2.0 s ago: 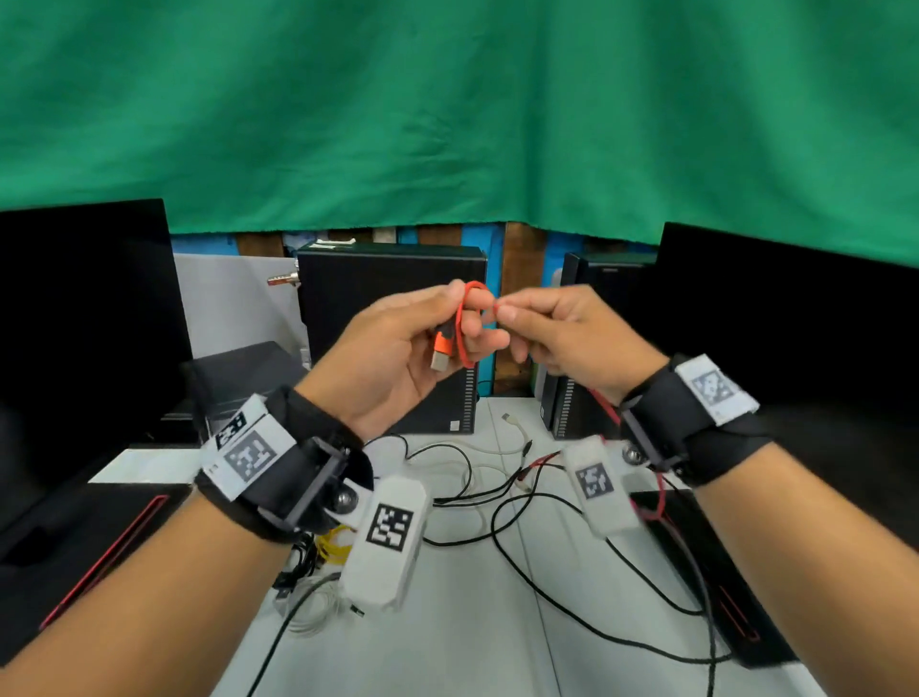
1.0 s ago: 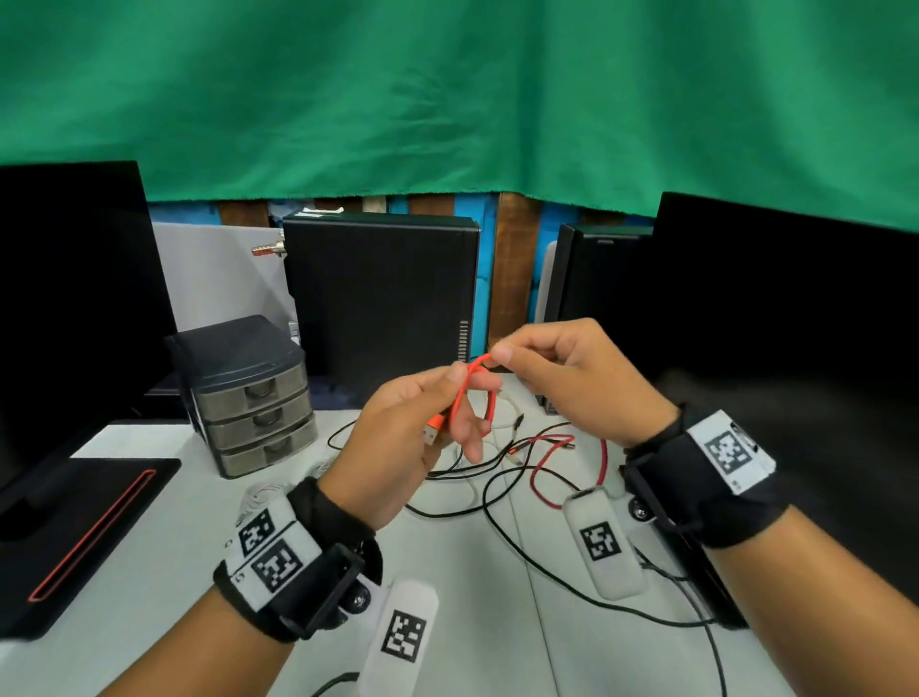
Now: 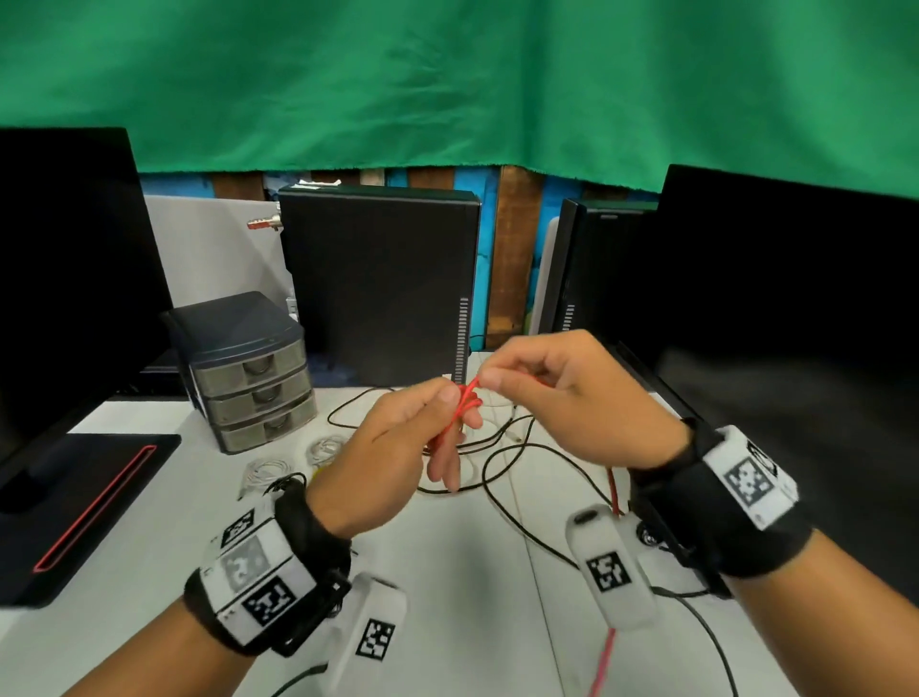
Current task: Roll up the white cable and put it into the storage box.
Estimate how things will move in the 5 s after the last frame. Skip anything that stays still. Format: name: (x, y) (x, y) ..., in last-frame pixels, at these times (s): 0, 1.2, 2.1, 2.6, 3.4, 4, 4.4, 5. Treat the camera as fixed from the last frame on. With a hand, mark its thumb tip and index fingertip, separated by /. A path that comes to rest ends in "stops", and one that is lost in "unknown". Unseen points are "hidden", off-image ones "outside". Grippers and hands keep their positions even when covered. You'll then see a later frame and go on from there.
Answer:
red USB cable: (462, 404) (362, 387) (392, 424) (398, 414) (385, 419) (413, 465) (345, 518) (372, 517)
left hand: (447, 385)/(474, 424) (390, 382)/(419, 411) (399, 371)/(413, 426) (395, 367)/(401, 435) (377, 376)/(400, 406) (401, 451)/(397, 485) (319, 390)/(325, 402) (430, 460)/(433, 461)
right hand: (484, 369)/(472, 383) (405, 496)/(409, 520) (456, 427)/(437, 425) (448, 380)/(433, 386) (403, 478)/(442, 370) (447, 450)/(428, 452) (368, 499)/(388, 484) (496, 525)/(508, 506)

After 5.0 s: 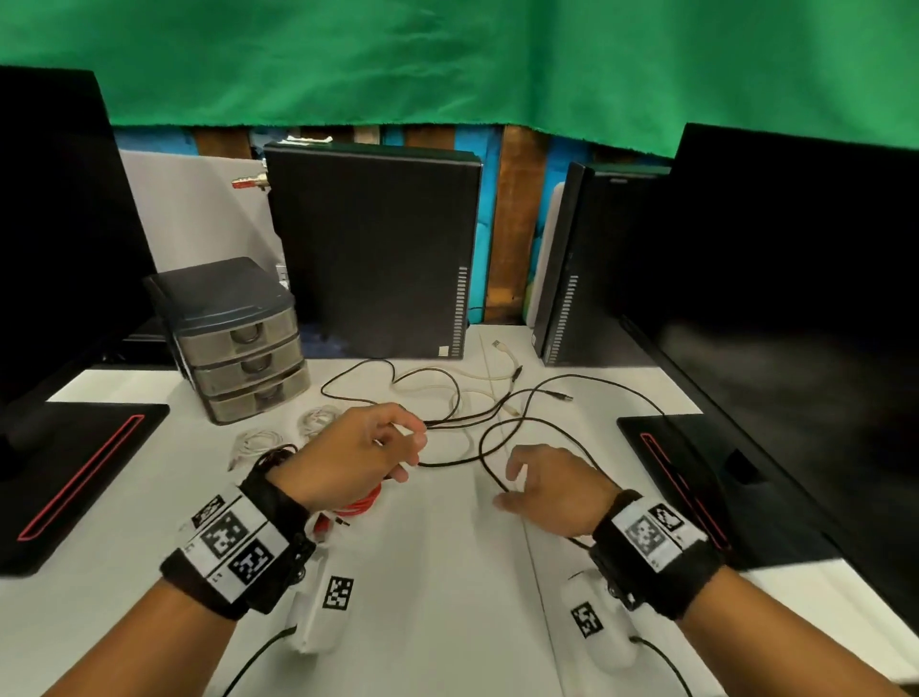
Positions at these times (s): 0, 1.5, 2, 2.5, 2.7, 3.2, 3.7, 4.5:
thick black braided cable: (524, 423) (539, 561) (524, 507) (545, 533) (548, 544) (510, 481) (530, 429) (505, 474)
left hand: (424, 433)/(428, 434) (478, 479)/(472, 502) (440, 419)/(434, 445) (465, 455)/(468, 478) (467, 446)/(463, 462) (496, 440)/(516, 452) (491, 405)/(475, 443) (491, 418)/(494, 474)
right hand: (492, 499)/(504, 480) (612, 464)/(606, 473) (608, 512)/(616, 502) (646, 424)/(648, 425) (609, 427)/(621, 424) (516, 504)/(552, 518) (589, 446)/(563, 431) (536, 486)/(519, 499)

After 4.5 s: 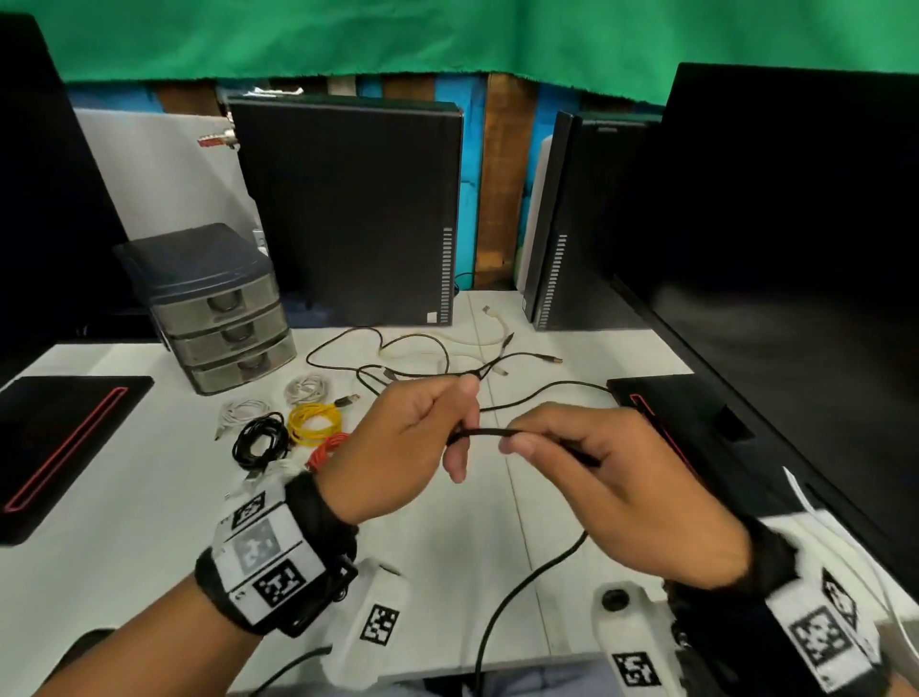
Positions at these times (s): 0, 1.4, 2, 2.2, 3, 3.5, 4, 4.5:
thick black braided cable: (485, 433) (426, 387) (485, 431) (465, 398) (487, 431) (397, 356) (487, 430) (408, 340)
left hand: (469, 375)/(472, 432) (412, 343)/(456, 344) (481, 416)/(519, 464) (445, 357)/(499, 382) (472, 410)/(513, 455) (360, 314)/(407, 310) (475, 404)/(507, 455) (363, 300)/(426, 299)
right hand: (512, 440)/(495, 454) (437, 512)/(411, 505) (521, 417)/(496, 419) (482, 443)/(448, 451) (527, 419)/(502, 390) (450, 515)/(446, 489) (534, 417)/(512, 388) (502, 450)/(473, 417)

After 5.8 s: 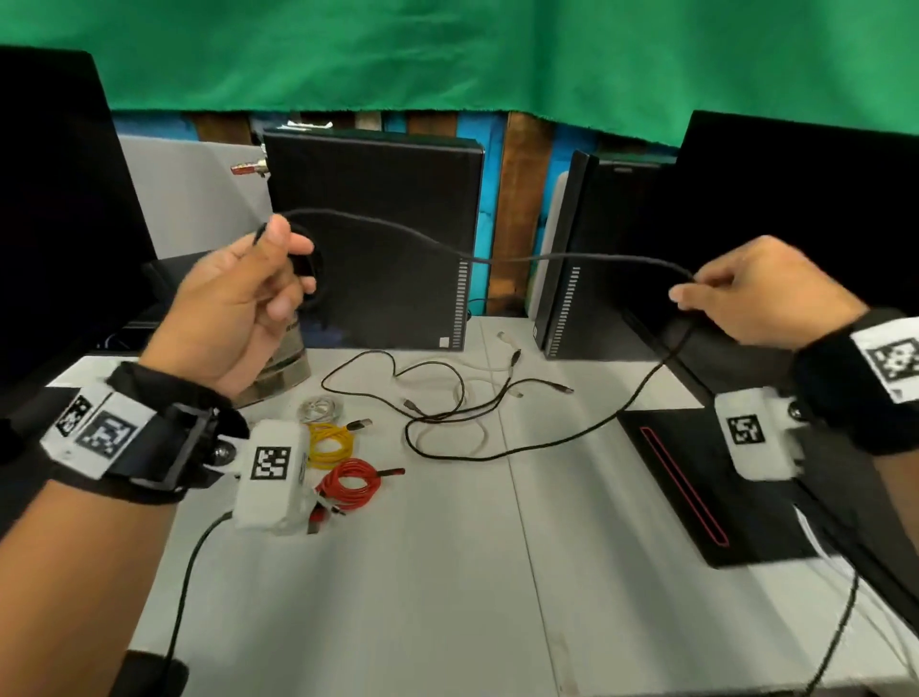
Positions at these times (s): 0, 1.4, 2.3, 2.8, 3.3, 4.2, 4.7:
thick black braided cable: (459, 253) hidden (410, 291) (485, 337) (446, 323) (417, 299) (512, 391)

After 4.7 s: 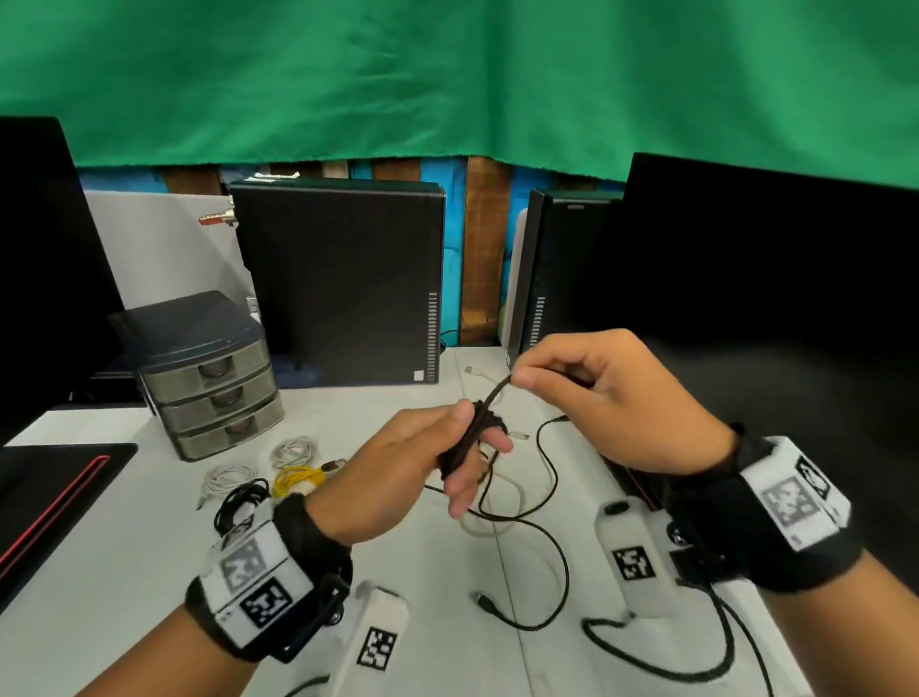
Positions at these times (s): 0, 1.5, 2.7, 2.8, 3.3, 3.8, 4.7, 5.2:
thick black braided cable: (471, 431) (434, 486) (463, 498) (440, 475) (472, 515) (489, 529) (435, 462) (464, 475)
left hand: (463, 398)/(501, 456) (449, 449)/(451, 503) (453, 455)/(449, 495) (420, 433)/(420, 478) (454, 438)/(456, 510) (468, 475)/(467, 527) (417, 431)/(412, 467) (441, 457)/(447, 488)
right hand: (518, 369)/(504, 382) (467, 482)/(461, 507) (495, 486)/(467, 464) (510, 476)/(490, 474) (515, 472)/(505, 470) (501, 489)/(481, 483) (425, 565)/(438, 596) (465, 515)/(471, 485)

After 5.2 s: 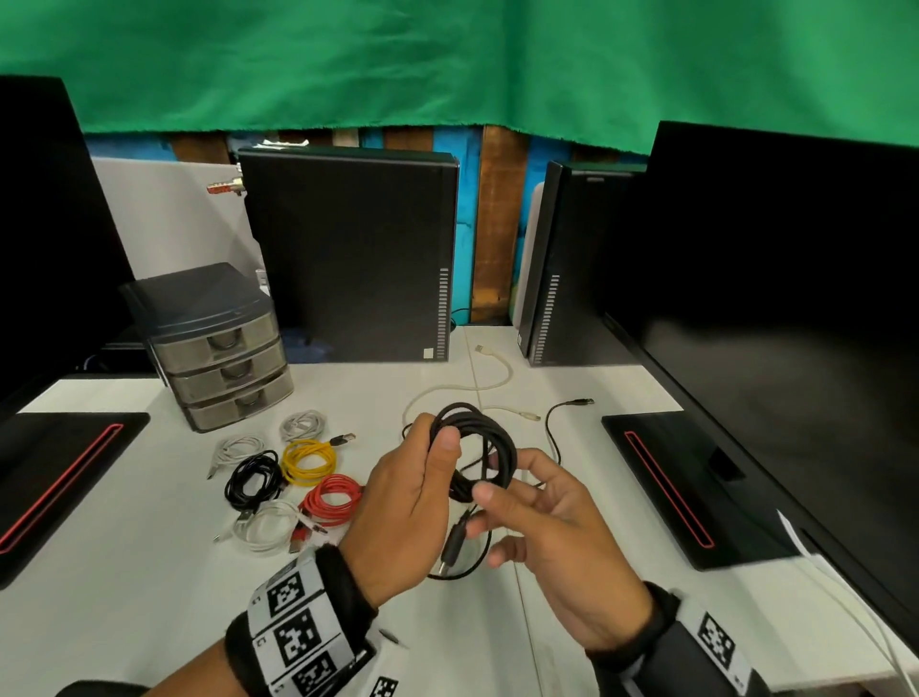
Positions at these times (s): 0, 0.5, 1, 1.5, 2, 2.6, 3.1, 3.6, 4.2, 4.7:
thick black braided cable: (474, 451) (465, 479) (443, 460) (446, 450) (494, 505) (425, 485) (318, 508) (361, 385) (345, 397) (345, 397)
thin black cable: (550, 438) (550, 438) (550, 438) (550, 438) (550, 438) (550, 438) (550, 438) (550, 438) (550, 438) (480, 491)
left hand: (451, 432)/(456, 464) (479, 481)/(478, 433) (453, 428)/(462, 424) (428, 408)/(456, 397) (493, 470)/(511, 450) (413, 442)/(438, 438) (305, 470)/(329, 471) (230, 439)/(248, 439) (328, 471)/(338, 473) (457, 576)/(473, 551)
right hand: (473, 492)/(480, 462) (484, 495)/(498, 453) (518, 473)/(525, 504) (492, 480)/(493, 512) (545, 439)/(540, 448) (466, 460)/(438, 443) (342, 481)/(318, 471) (379, 368)/(379, 371) (402, 467)/(419, 489) (481, 590)/(475, 580)

